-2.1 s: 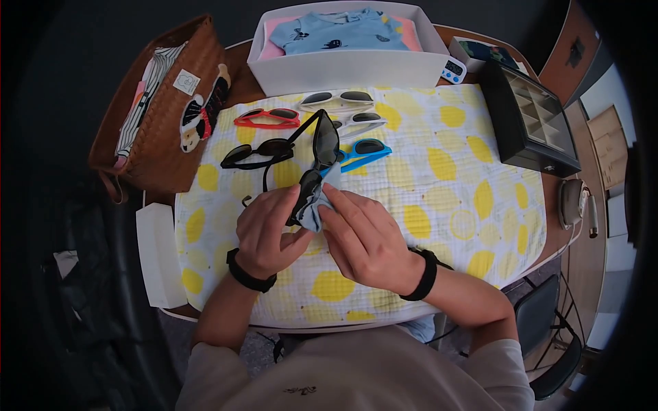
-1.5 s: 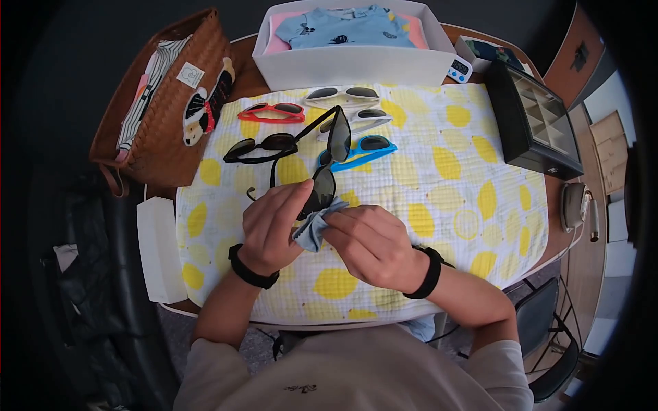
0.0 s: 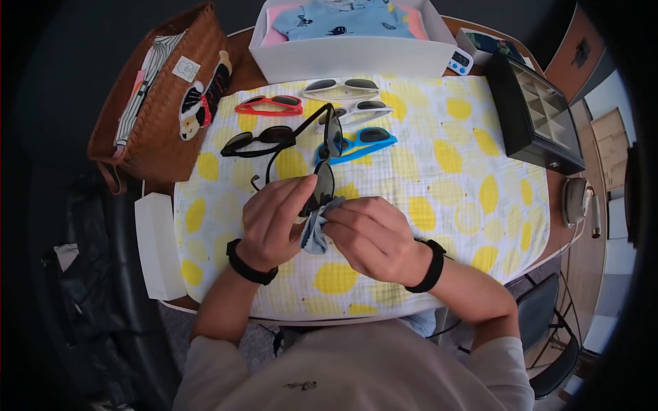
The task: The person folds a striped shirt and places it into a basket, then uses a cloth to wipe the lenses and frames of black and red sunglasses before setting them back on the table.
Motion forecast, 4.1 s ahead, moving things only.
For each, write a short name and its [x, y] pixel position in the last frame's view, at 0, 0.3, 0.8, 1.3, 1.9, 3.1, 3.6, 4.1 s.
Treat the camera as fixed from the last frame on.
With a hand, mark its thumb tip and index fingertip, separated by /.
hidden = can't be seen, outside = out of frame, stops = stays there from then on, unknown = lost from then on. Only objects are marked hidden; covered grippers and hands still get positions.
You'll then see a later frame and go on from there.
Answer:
black square-frame sunglasses: [328, 159] [340, 164] [335, 172] [322, 179] [318, 186] [339, 166] [340, 166] [332, 186]
light blue cleaning cloth: [318, 227] [321, 221] [364, 210] [360, 217] [330, 221] [390, 193] [409, 196] [404, 194]
left hand: [320, 209]/[311, 176] [315, 206]/[321, 178] [332, 210]/[328, 188] [340, 223]/[314, 199] [334, 226]/[320, 211] [327, 250]/[256, 183] [316, 196]/[239, 144] [274, 178]/[283, 156]
right hand: [337, 238]/[330, 224] [344, 228]/[335, 214] [360, 219]/[353, 191] [353, 226]/[358, 219] [346, 235]/[325, 205] [366, 193]/[374, 174] [379, 193]/[387, 177] [376, 195]/[383, 176]

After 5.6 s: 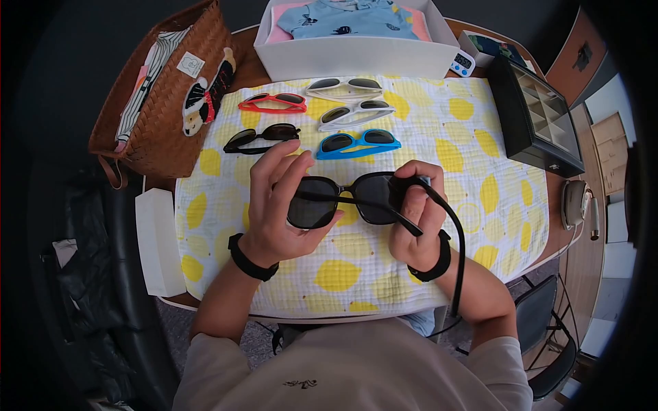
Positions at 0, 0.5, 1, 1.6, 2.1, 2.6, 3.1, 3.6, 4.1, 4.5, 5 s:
black square-frame sunglasses: [345, 194] [344, 191] [338, 192] [342, 197] [342, 193] [342, 191] [323, 194] [331, 188] [325, 190] [315, 188] [321, 182]
light blue cleaning cloth: [422, 183] [421, 183] [427, 195] [424, 198] [423, 199] [422, 201] [390, 199] [381, 206] stops
left hand: [335, 208]/[309, 151] [335, 208]/[315, 147] [323, 206]/[306, 152] [335, 214]/[267, 151] [333, 212]/[256, 165] [327, 203]/[316, 174] [319, 192]/[302, 183] [310, 184]/[304, 164] [305, 183]/[300, 174] [301, 181]/[295, 176] [310, 185]/[308, 175]
right hand: [412, 188]/[400, 173] [405, 186]/[401, 164] [424, 206]/[405, 162] [388, 188]/[411, 168] [386, 186]/[421, 160] [384, 187]/[416, 161] [361, 192]/[371, 169] [347, 201]/[359, 182] [339, 209]/[353, 181] [335, 207]/[353, 172] [340, 204]/[358, 166]

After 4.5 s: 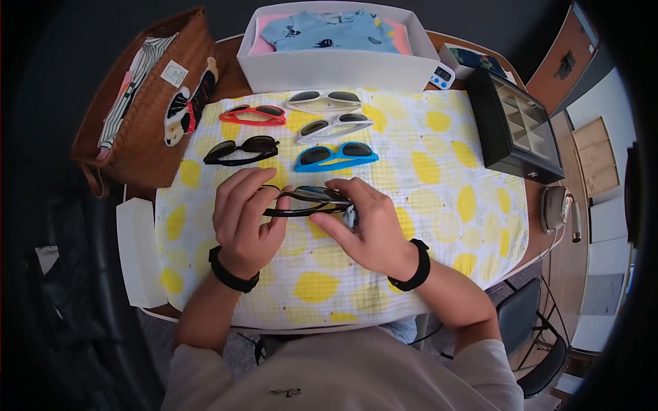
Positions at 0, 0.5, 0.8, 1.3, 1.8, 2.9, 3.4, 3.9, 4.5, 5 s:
black square-frame sunglasses: [293, 200] [299, 195] [300, 193] [300, 192] [300, 193] [303, 194] [313, 200] [316, 207] [308, 201] [304, 198]
light blue cleaning cloth: [350, 216] [354, 215] [356, 216] [357, 217] [358, 216] [354, 201] [344, 211] [351, 204] [390, 179] [357, 186]
left hand: [280, 193]/[273, 189] [288, 198]/[287, 188] [287, 203]/[290, 182] [286, 206]/[292, 187] [288, 207]/[290, 191] [292, 210]/[296, 196] [296, 213]/[303, 201] [297, 216]/[304, 210] [292, 213]/[297, 204] [290, 211]/[297, 202]
right hand: [313, 220]/[331, 185] [318, 216]/[336, 179] [318, 215]/[341, 176] [318, 217]/[339, 169] [321, 215]/[342, 167] [359, 197]/[352, 181] [329, 213]/[339, 195] [361, 184]/[364, 166] [403, 175]/[417, 152] [346, 196]/[349, 186]

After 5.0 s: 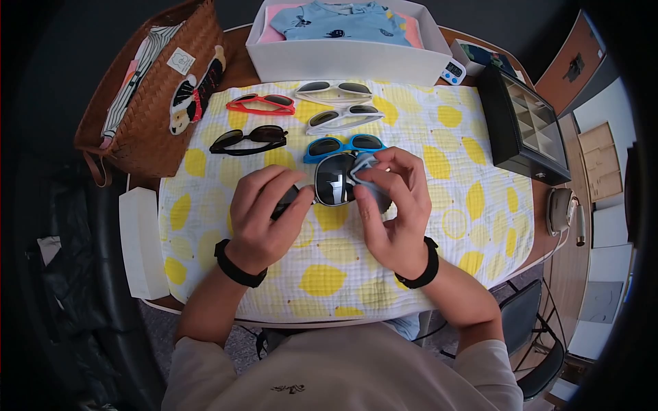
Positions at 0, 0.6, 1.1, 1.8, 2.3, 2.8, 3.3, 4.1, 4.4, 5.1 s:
black square-frame sunglasses: [314, 189] [306, 182] [314, 188] [320, 193] [307, 184] [309, 184] [319, 191] [317, 183] [318, 186] [422, 96]
light blue cleaning cloth: [369, 179] [365, 181] [365, 184] [350, 164] [350, 175] [361, 185] [351, 177] [353, 169] [353, 173] [446, 110]
left hand: [298, 203]/[306, 193] [290, 194]/[296, 184] [299, 199]/[305, 191] [303, 203]/[309, 197] [296, 195]/[300, 186] [296, 195]/[300, 187] [302, 201]/[308, 193] [305, 199]/[307, 184] [308, 204]/[311, 186] [309, 196]/[306, 176]
right hand: [357, 189]/[361, 179] [358, 190]/[355, 166] [360, 189]/[353, 160] [349, 205]/[333, 178] [346, 209]/[333, 193] [355, 194]/[354, 171] [355, 199]/[344, 163] [352, 205]/[344, 191] [353, 209]/[345, 192] [443, 118]/[446, 106]

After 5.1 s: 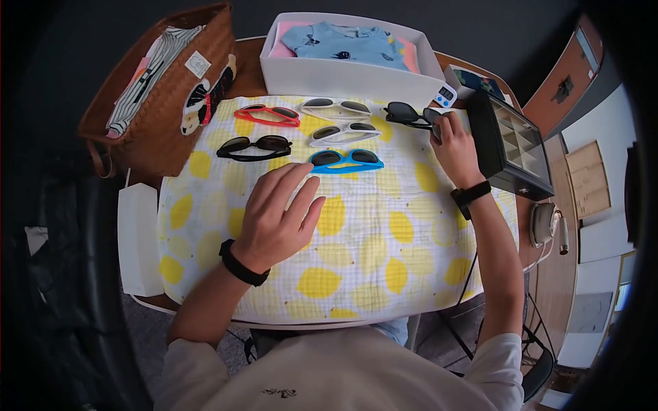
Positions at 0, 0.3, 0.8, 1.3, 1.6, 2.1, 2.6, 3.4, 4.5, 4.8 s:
light blue cleaning cloth: [437, 130] [430, 135] [352, 178] [357, 180] [361, 180] [360, 180] [359, 179] [360, 179] [354, 179] [352, 173]
black round-frame sunglasses: [254, 148] [254, 148] [254, 148] [254, 148] [258, 158] [260, 163] [296, 177] [331, 209] stops
left hand: [313, 200]/[314, 181] [313, 198]/[314, 184] [311, 201]/[308, 189] [241, 170]/[240, 139] [251, 179]/[247, 158] [257, 179]/[256, 160] [288, 190]/[291, 179] [316, 216]/[329, 200] stops
right hand: [433, 138]/[437, 126] [432, 138]/[432, 135] [346, 214]/[350, 206] [353, 218]/[350, 209] [354, 215]/[356, 212] [355, 215]/[356, 211] [364, 199]/[372, 196] [355, 200]/[360, 180] [356, 210]/[349, 185] [356, 208]/[347, 188]

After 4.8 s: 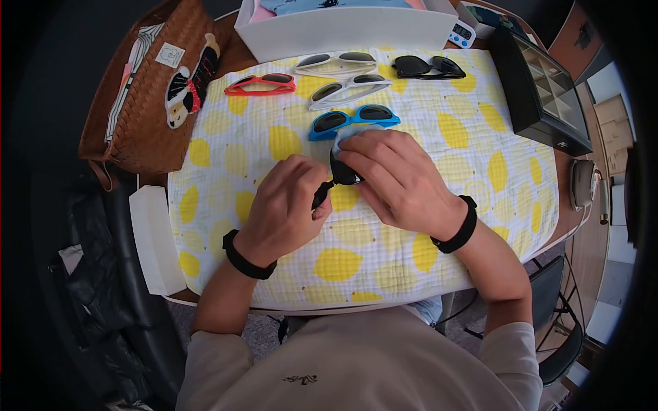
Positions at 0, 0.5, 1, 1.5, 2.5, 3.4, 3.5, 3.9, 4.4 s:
light blue cleaning cloth: [354, 138] [355, 141] [357, 138] [354, 143] [338, 169] [338, 167] [334, 171] [333, 164] [338, 188]
black round-frame sunglasses: [333, 181] [333, 181] [329, 178] [327, 175] [326, 170] [321, 165] [322, 166] [327, 169] [329, 172]
left hand: [321, 190]/[326, 171] [322, 189]/[324, 170] [317, 189]/[321, 170] [317, 185]/[320, 166] [316, 185]/[319, 163] [309, 181]/[312, 159] [312, 183]/[313, 160] [317, 188]/[320, 166] [319, 195]/[322, 167]
right hand: [365, 180]/[349, 158] [361, 198]/[357, 186] [369, 181]/[359, 158] [363, 191]/[347, 182] [363, 194]/[344, 173] [366, 189]/[351, 163] [362, 191]/[343, 163] [365, 183]/[343, 157] [364, 196]/[348, 178]

